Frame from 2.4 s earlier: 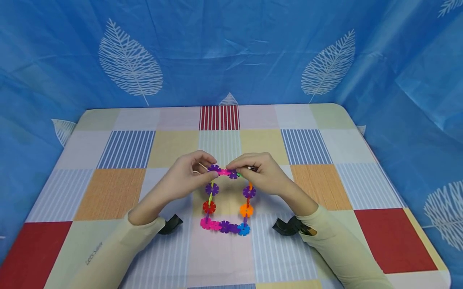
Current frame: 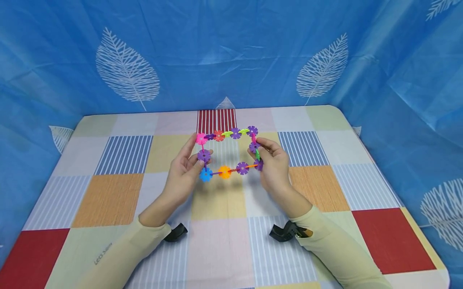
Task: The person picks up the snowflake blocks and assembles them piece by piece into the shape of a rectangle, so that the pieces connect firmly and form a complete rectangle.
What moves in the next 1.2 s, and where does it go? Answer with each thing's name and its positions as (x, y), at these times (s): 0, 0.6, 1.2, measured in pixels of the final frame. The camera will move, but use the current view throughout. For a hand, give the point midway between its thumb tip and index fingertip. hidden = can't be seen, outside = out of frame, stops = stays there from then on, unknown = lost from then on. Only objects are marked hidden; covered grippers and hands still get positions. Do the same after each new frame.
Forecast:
left hand: (200, 147) (198, 151) (203, 158)
right hand: (260, 143) (255, 149) (254, 154)

